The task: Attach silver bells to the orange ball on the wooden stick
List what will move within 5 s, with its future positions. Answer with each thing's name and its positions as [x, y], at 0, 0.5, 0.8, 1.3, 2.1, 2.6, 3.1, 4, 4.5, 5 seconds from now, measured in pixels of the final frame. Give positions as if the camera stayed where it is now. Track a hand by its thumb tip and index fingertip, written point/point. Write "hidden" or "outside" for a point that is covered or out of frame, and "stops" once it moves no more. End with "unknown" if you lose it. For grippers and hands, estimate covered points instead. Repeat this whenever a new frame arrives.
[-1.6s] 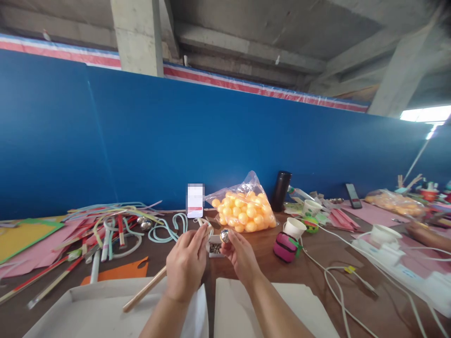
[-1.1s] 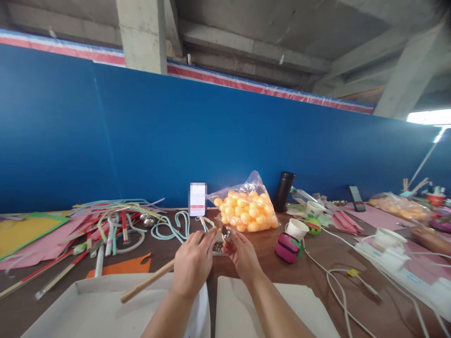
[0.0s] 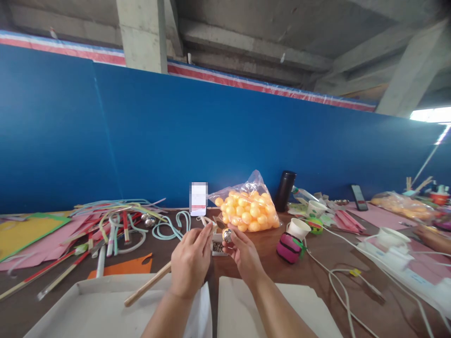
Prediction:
long wooden stick: [166, 269] [167, 270] [166, 272] [166, 269] [165, 268] [162, 269] [163, 269] [163, 270] [162, 271] [135, 291]
left hand: [210, 238]/[213, 225] [210, 238]/[213, 224] [210, 238]/[213, 225] [212, 239]/[215, 227] [210, 239]/[213, 227] [208, 237]/[210, 223] [210, 238]/[213, 227] [209, 238]/[212, 226] [208, 238]/[211, 227] [173, 244]/[175, 248]
right hand: [233, 233]/[230, 225] [231, 234]/[230, 225] [230, 234]/[229, 225] [226, 238]/[228, 224] [224, 242]/[226, 228] [225, 243]/[227, 227] [225, 244]/[227, 228] [228, 246]/[225, 229] [228, 245]/[228, 229] [229, 243]/[230, 228]

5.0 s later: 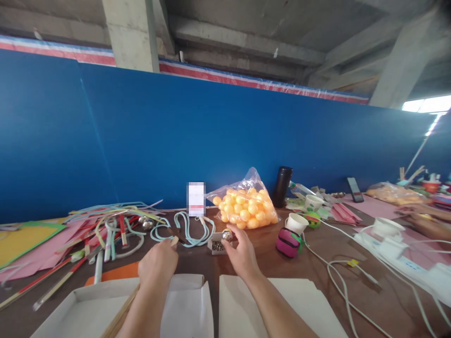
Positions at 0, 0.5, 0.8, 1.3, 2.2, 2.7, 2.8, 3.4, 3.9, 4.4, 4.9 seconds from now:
long wooden stick: [134, 296] [148, 277] stops
left hand: [172, 246]/[174, 250] [203, 241]/[205, 243] [218, 243]/[219, 249] [218, 244]/[217, 249] [215, 238]/[216, 243] [210, 235]/[212, 237] [211, 237]/[213, 239] [214, 242]/[215, 248] [214, 234]/[214, 235] [213, 234]/[212, 231] [216, 237]/[214, 234]
right hand: [228, 241]/[228, 227] [230, 235]/[233, 225] [230, 236]/[232, 225] [228, 237]/[231, 226] [228, 234]/[230, 226] [228, 233]/[228, 226] [228, 233]/[228, 226] [227, 233]/[228, 227] [231, 231]/[226, 225] [224, 236]/[221, 230] [222, 237]/[220, 232]

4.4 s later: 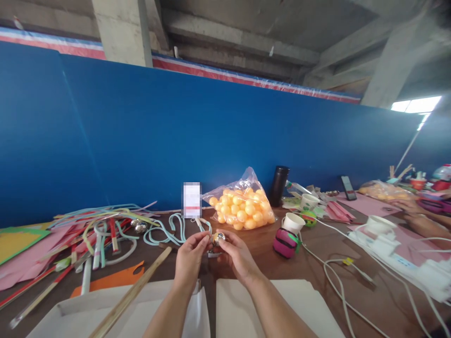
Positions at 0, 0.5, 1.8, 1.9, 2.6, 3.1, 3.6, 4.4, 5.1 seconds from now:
left hand: [209, 237]/[209, 233] [212, 240]/[210, 237] [213, 241]/[212, 236] [213, 241]/[212, 236] [211, 242]/[211, 240] [215, 243]/[214, 243] [218, 245]/[216, 245] [210, 239]/[211, 240] [210, 240]/[212, 239]
right hand: [221, 238]/[218, 232] [219, 240]/[216, 234] [219, 242]/[215, 235] [219, 241]/[215, 235] [217, 242]/[212, 238] [215, 245]/[212, 239] [215, 246]/[213, 237] [218, 243]/[216, 231] [219, 241]/[217, 231]

